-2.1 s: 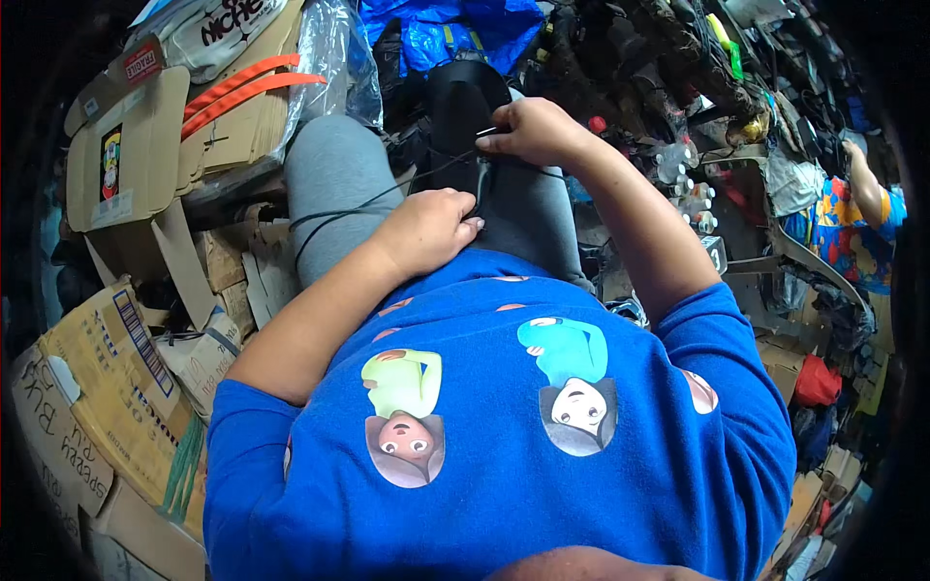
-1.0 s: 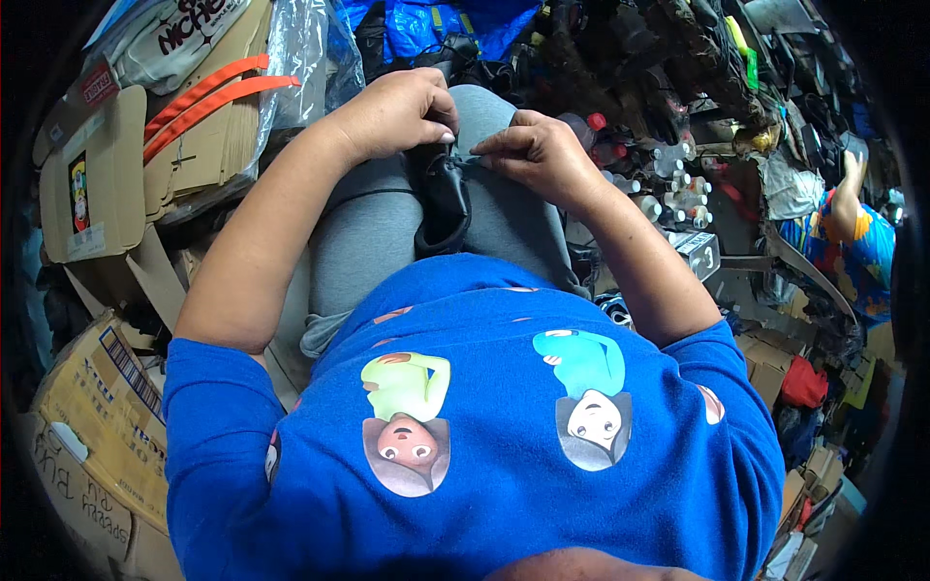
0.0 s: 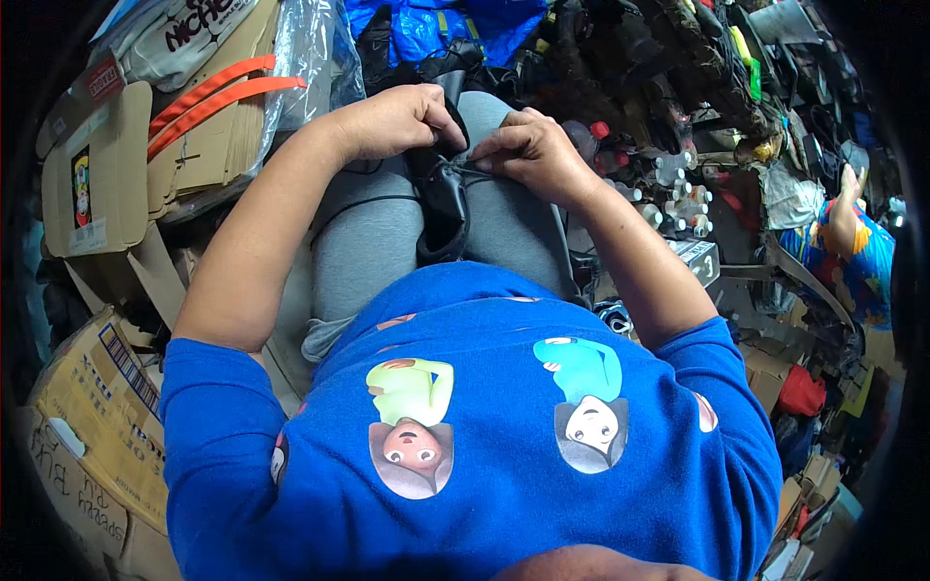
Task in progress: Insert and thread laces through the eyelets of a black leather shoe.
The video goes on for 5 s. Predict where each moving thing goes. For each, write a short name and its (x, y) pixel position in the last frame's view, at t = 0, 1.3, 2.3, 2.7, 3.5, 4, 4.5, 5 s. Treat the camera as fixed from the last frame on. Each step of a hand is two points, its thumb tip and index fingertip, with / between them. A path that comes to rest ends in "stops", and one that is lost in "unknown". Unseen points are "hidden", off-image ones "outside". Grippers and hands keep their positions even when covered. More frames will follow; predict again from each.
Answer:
black leather shoe: (442, 183) (449, 161) (450, 161) (453, 164) (445, 163) (450, 164) (442, 147) (480, 168)
thin black lace: (459, 166) (350, 219) (478, 177) (479, 178) (470, 176) (467, 175) (343, 264) (343, 264)
left hand: (425, 145)/(458, 149) (449, 220)/(447, 187) (457, 191)/(446, 164) (455, 193)/(447, 157) (434, 189)/(445, 182) (444, 184)/(448, 180) (475, 225)/(442, 174) (473, 240)/(470, 210)
right hand: (485, 168)/(475, 157) (481, 166)/(486, 139) (506, 179)/(492, 168) (503, 182)/(488, 168) (501, 169)/(481, 159) (498, 165)/(494, 154) (442, 96)/(421, 78) (554, 131)/(555, 127)

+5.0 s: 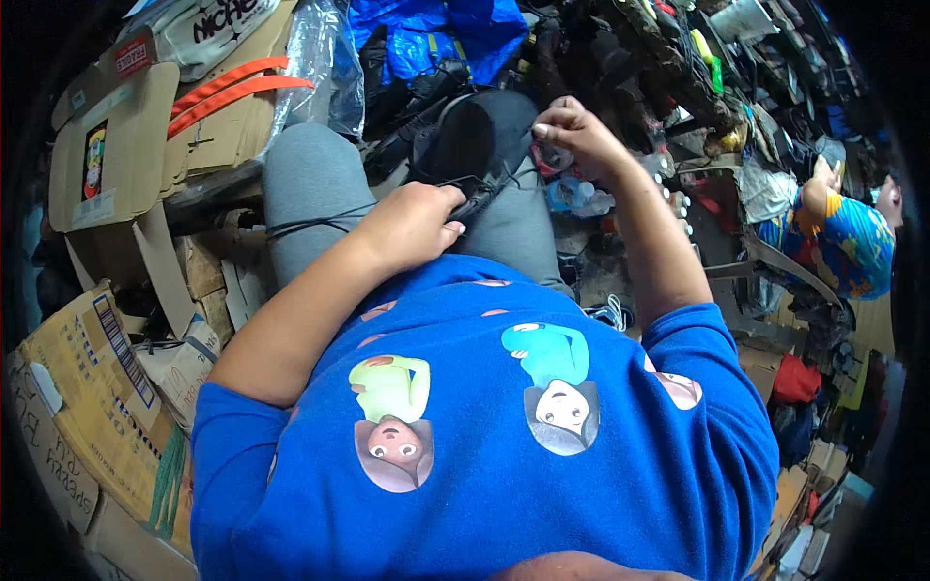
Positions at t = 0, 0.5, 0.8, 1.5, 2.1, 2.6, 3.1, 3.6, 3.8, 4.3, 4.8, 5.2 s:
black leather shoe: (468, 163) (461, 162) (443, 158) stops
thin black lace: (341, 219) (341, 219) (341, 219) (438, 154) (455, 155) (435, 129) (444, 153) (445, 153) (446, 154) (448, 155) stops
left hand: (462, 223)/(459, 198) (454, 223)/(448, 200) (425, 209)/(411, 177) (260, 152)/(277, 137) (406, 168)/(404, 163) (387, 78)/(397, 75) (394, 168)/(406, 158) (408, 171)/(421, 164) (407, 172)/(424, 164) (422, 172)/(432, 164) (410, 183)/(424, 168) (434, 179)/(431, 170)
right hand: (533, 132)/(535, 130) (484, 149)/(495, 147) (497, 141)/(492, 134) (491, 175)/(477, 166) (501, 182)/(477, 165) (492, 193)/(468, 176) (497, 187)/(471, 172) (508, 172)/(474, 165) (506, 175)/(473, 167) (493, 174)/(467, 165) (484, 176)/(466, 157) (469, 172)/(464, 163)

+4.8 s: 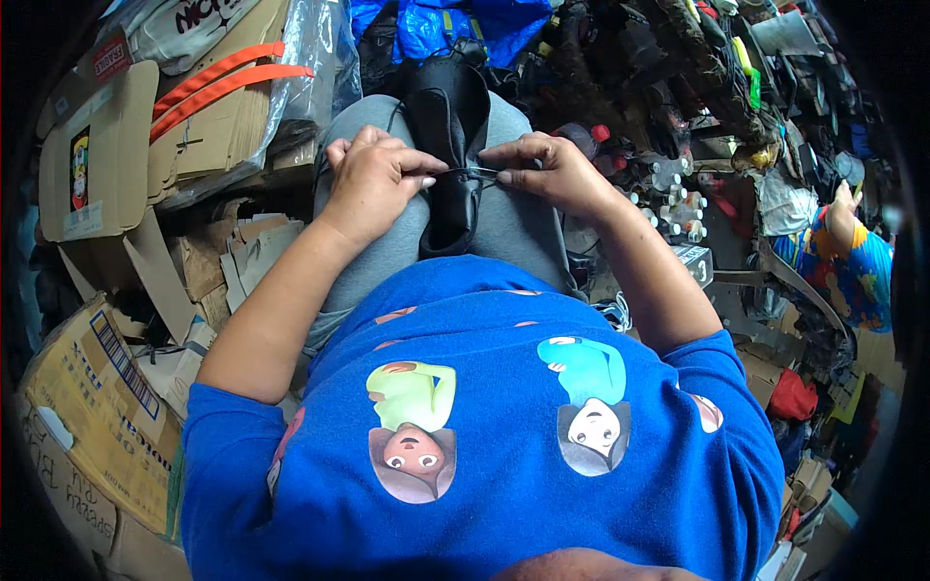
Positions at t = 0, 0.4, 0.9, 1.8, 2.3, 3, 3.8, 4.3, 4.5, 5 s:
black leather shoe: (450, 160) (455, 160) (448, 160) (459, 160) (460, 159) (447, 186) (447, 186) (447, 186) (447, 186) (455, 179)
thin black lace: (471, 171) (471, 172) (469, 168) (505, 178) (502, 160) (444, 167) (469, 188) (454, 151) (466, 169) (455, 159)
left hand: (421, 184)/(436, 169) (447, 181)/(444, 171) (417, 176)/(419, 164) (477, 170)/(442, 171) (466, 155)/(440, 163) (344, 198)/(351, 192) (361, 203)/(353, 205) unknown
right hand: (502, 181)/(483, 157) (486, 174)/(480, 163) (503, 171)/(506, 161) (542, 203)/(548, 189) (541, 123)/(542, 111) (579, 164)/(579, 161) (731, 166)/(712, 155) (779, 229)/(783, 218) (628, 176)/(624, 133) (506, 159)/(502, 145)

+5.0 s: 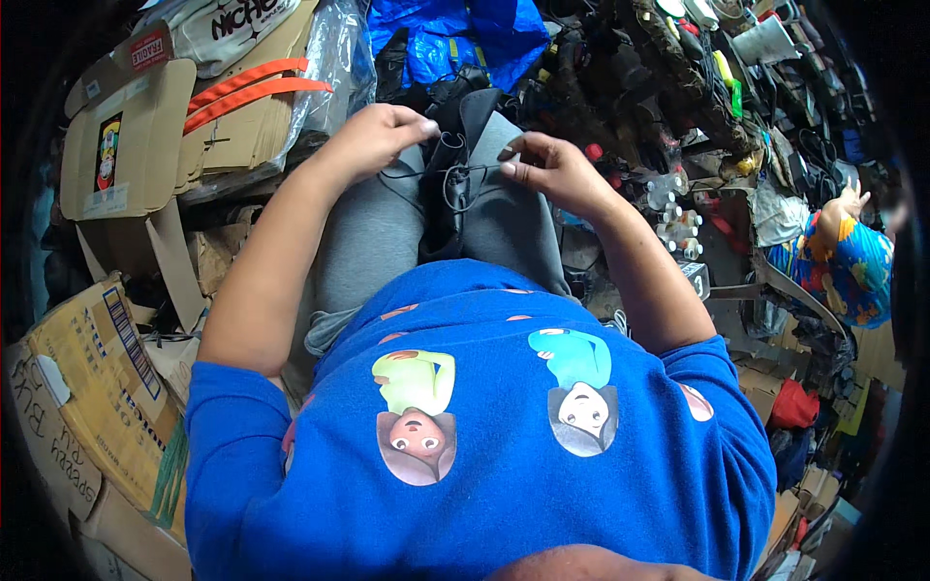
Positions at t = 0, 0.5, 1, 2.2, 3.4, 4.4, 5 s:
thin black lace: (456, 168) (469, 170) (463, 164) (461, 150) (454, 156) (460, 159) (470, 158)
left hand: (430, 131)/(429, 133) (445, 172)/(434, 163) (443, 172)/(449, 150) (443, 157)/(440, 146) (412, 103)/(401, 96) (380, 153)/(379, 138) (439, 158)/(442, 150)
right hand: (503, 170)/(499, 159) (484, 147)/(469, 113) (483, 161)/(466, 156) (496, 177)/(480, 163) (511, 139)/(508, 119) (497, 165)/(507, 165) (492, 164)/(507, 164)

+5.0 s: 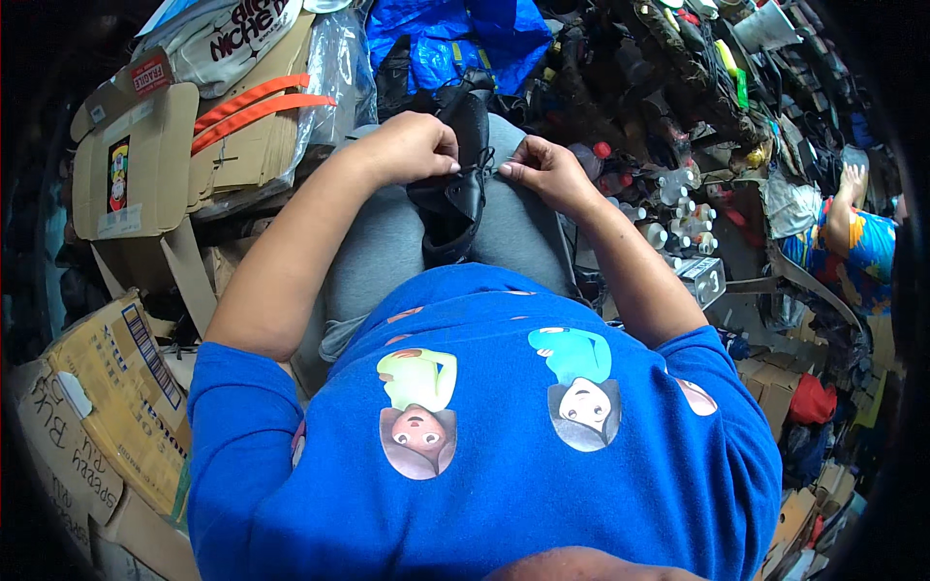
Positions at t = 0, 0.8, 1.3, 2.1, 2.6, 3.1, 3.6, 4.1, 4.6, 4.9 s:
black leather shoe: (453, 180) (450, 173) (450, 173) (462, 172) (466, 166) (468, 164) (465, 171) (463, 193) (458, 185) (457, 185)
thin black lace: (477, 166) (464, 164) (348, 227) (348, 227) (348, 227) (348, 227) (348, 227) (501, 178) (490, 173) (482, 177)
left hand: (446, 166)/(449, 158) (353, 159)/(374, 152) (271, 163)/(268, 139) (462, 232)/(448, 188) (457, 240)/(455, 185) (482, 254)/(474, 195) (477, 246)/(469, 194) (475, 175)/(480, 154) (472, 173)/(462, 169) (472, 173)/(461, 171)
right hand: (500, 169)/(515, 168) (555, 165)/(570, 174) (558, 138)/(549, 112) (475, 144)/(470, 97) (485, 128)/(502, 118) (517, 159)/(508, 114) (479, 172)/(492, 160) (522, 168)/(511, 154) (504, 176)/(497, 169) (494, 185)/(489, 175)

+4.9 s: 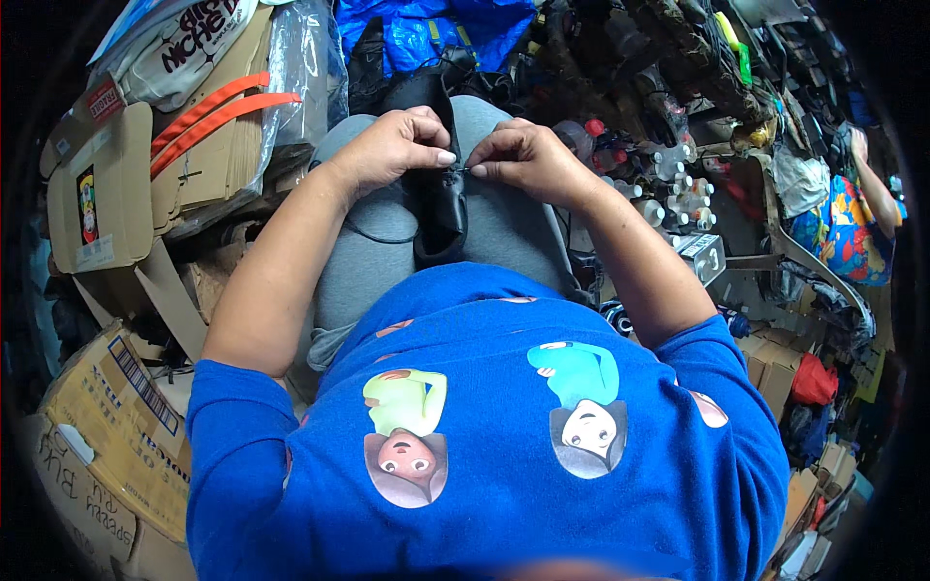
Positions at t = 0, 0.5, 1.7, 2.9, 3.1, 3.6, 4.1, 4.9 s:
thin black lace: (462, 170) (460, 175) (460, 174) (381, 237) (378, 238) (457, 168) (447, 174) (467, 173)
left hand: (453, 163)/(441, 161) (456, 161)/(453, 160) (452, 166)/(459, 164) (439, 157)/(452, 145) (438, 156)/(452, 138) (338, 208)/(338, 195) (210, 120)/(233, 122) (182, 188)/(198, 194)
right hand: (478, 174)/(471, 164) (481, 178)/(478, 171) (488, 182)/(479, 171) (480, 163)/(471, 162) (468, 168)/(464, 164) (499, 174)/(504, 162) (563, 112)/(534, 108) (556, 173)/(550, 164)

